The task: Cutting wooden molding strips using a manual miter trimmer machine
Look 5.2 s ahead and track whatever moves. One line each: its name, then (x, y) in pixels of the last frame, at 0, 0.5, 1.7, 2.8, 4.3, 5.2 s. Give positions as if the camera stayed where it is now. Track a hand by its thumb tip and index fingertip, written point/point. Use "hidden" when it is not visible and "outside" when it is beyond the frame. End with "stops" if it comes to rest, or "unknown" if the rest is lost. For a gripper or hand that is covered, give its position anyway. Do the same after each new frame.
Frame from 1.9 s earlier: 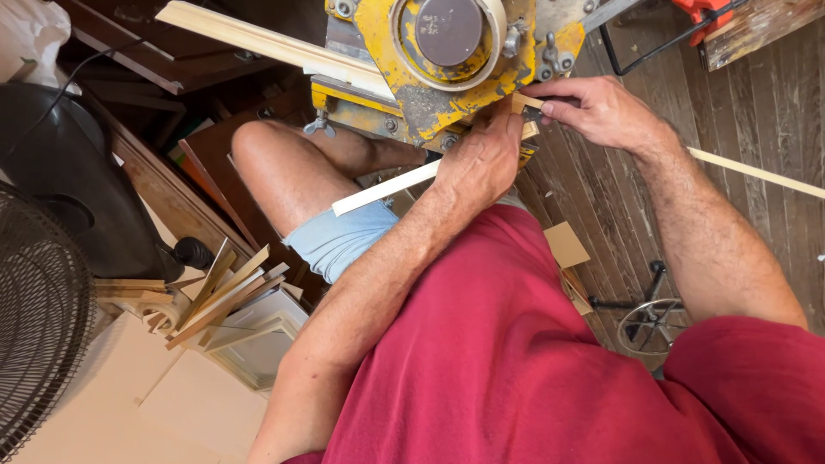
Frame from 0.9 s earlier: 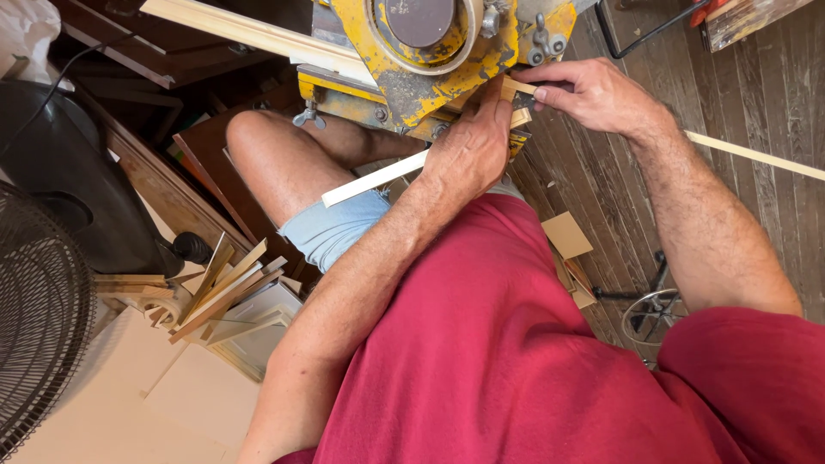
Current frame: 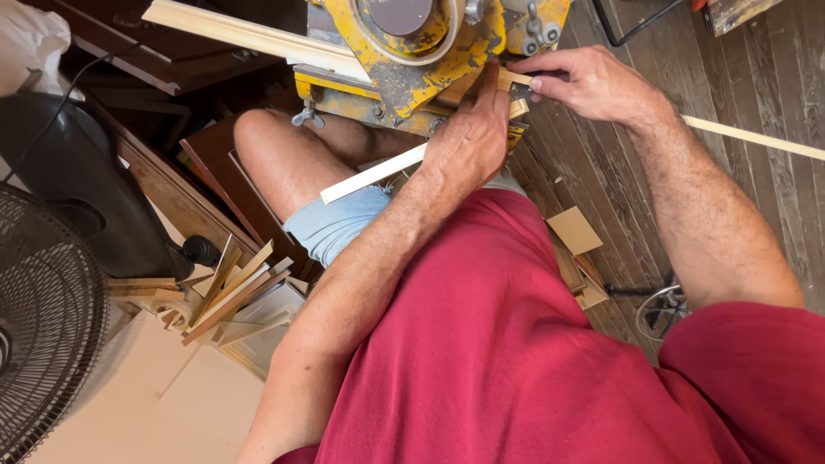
long thin wooden strip: (715, 128) (705, 130) (711, 129) (716, 134) (708, 129) (610, 224)
short thin wooden strip: (420, 153) (420, 154) (420, 150) (420, 148) (423, 149) (374, 200)
left hand: (493, 125)/(498, 96) (494, 117)/(499, 102) (495, 123)/(500, 92) (493, 123)/(500, 96) (498, 123)/(503, 97) (420, 201)/(434, 175)
right hand: (535, 84)/(513, 66) (535, 83)/(509, 68) (530, 85)/(511, 67) (531, 87)/(512, 66) (532, 80)/(509, 64) (594, 171)/(569, 148)

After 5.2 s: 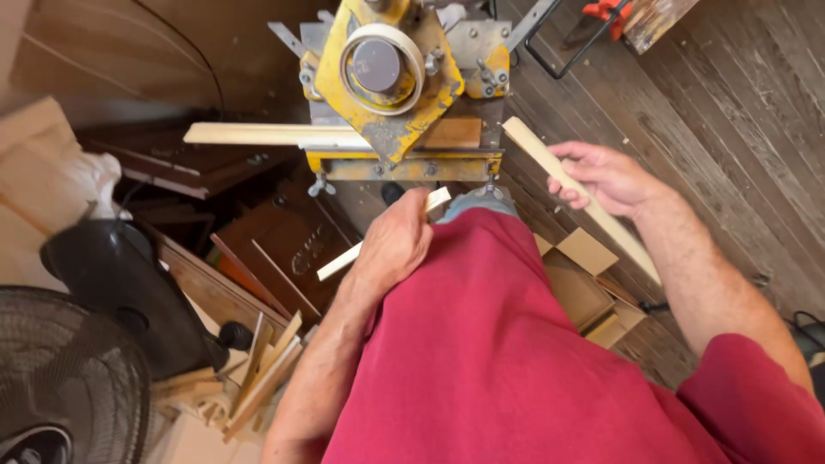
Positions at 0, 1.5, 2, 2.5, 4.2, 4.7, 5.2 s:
long thin wooden strip: (596, 211) (544, 282) (565, 305) (551, 258) (546, 198) (548, 208) (550, 208)
short thin wooden strip: (383, 233) (344, 282) (383, 281) (706, 152) hidden hidden hidden
left hand: (422, 226)/(430, 202) (396, 291)/(389, 284) (430, 297)/(421, 275) (444, 250)/(429, 240) (455, 229)/(439, 223) (467, 224)/(464, 213) (429, 211)/(430, 213)
right hand: (566, 170)/(540, 157) (390, 306)/(399, 292) (444, 288)/(443, 282) (746, 236)/(758, 247) unknown

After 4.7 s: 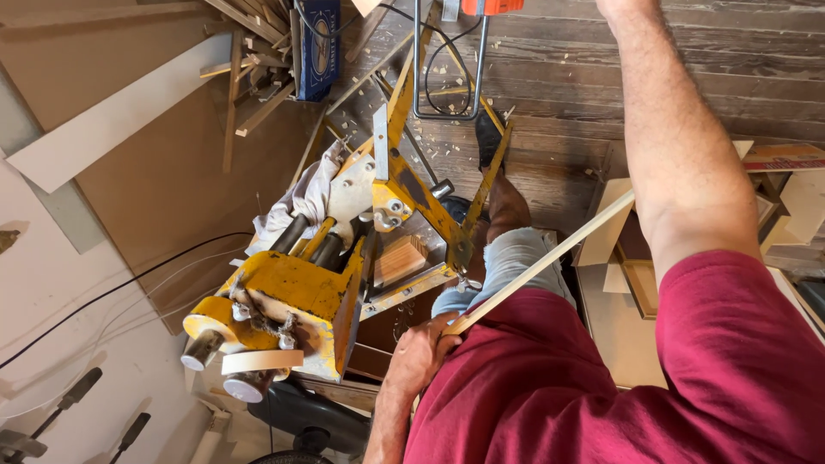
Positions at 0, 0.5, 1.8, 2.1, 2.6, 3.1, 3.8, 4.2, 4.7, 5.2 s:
long thin wooden strip: (548, 259) (537, 280) (373, 309) (383, 301) (360, 309) (359, 297) (356, 303) (354, 304) stops
small wooden block: hidden (574, 100) (435, 240) (436, 228) (433, 216) (514, 210) (485, 222) (418, 267) (404, 270) hidden
left hand: (461, 336)/(459, 316) (417, 348)/(426, 338) (318, 344)/(310, 334) (321, 334)/(320, 319) (320, 326)/(325, 317) (314, 314)/(323, 303) (314, 324)/(331, 307) (314, 325)/(330, 311) (309, 334)/(327, 318) (320, 320)/(331, 312)

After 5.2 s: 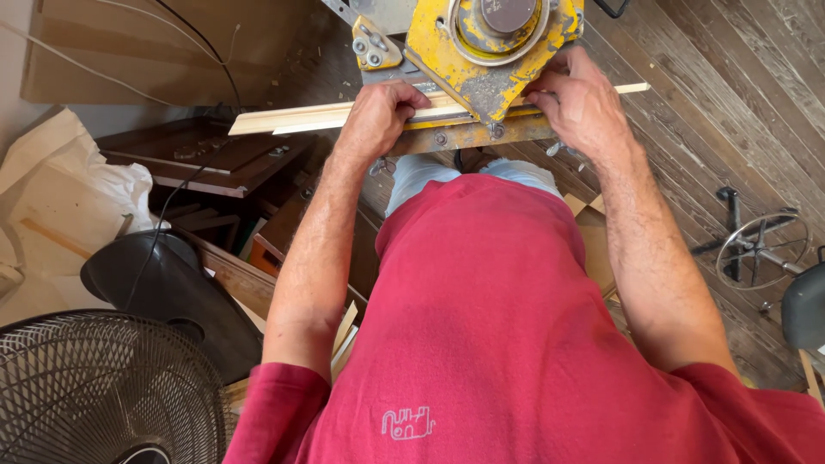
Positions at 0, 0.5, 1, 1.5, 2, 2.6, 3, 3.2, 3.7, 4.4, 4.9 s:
right hand: (533, 97)/(531, 90) (534, 97)/(535, 91) (539, 90)/(534, 87) (540, 102)/(530, 92) (501, 116)/(520, 94) (501, 115)/(521, 98) (505, 114)/(524, 96) (509, 117)/(527, 100) (495, 117)/(516, 94) (495, 114)/(514, 90) (499, 111)/(515, 88)

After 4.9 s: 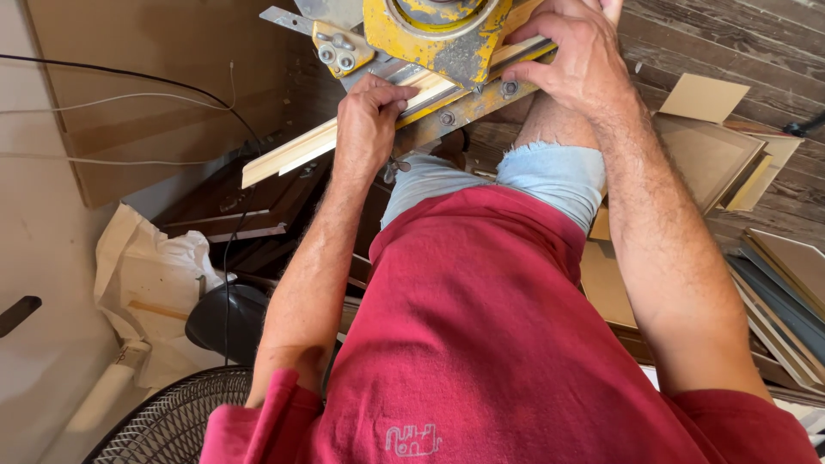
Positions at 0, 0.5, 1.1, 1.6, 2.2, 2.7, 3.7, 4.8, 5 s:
long thin wooden strip: (454, 85) (452, 85) (451, 84) (460, 87) (462, 87) (454, 86) (456, 82) (530, 46) (528, 46)
left hand: (401, 104)/(416, 88) (404, 104)/(416, 87) (404, 104)/(415, 88) (404, 101)/(417, 87) (403, 104)/(417, 87) (403, 102)/(416, 88) (396, 103)/(412, 94) (388, 112)/(388, 91) (373, 104)/(373, 80)

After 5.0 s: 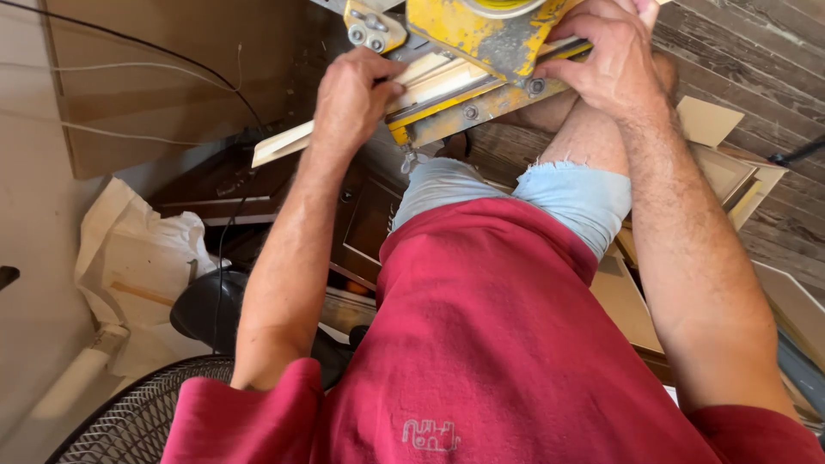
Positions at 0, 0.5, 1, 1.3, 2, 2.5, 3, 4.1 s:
left hand: (401, 89)/(403, 65) (401, 79)/(399, 74) (400, 72)/(403, 70) (407, 70)/(404, 65) stops
right hand: (529, 70)/(552, 44) (536, 73)/(558, 43) (535, 72)/(557, 41) (535, 71)/(555, 41) (549, 63)/(560, 39) (546, 65)/(560, 38) (545, 65)/(560, 38) (539, 70)/(556, 38)

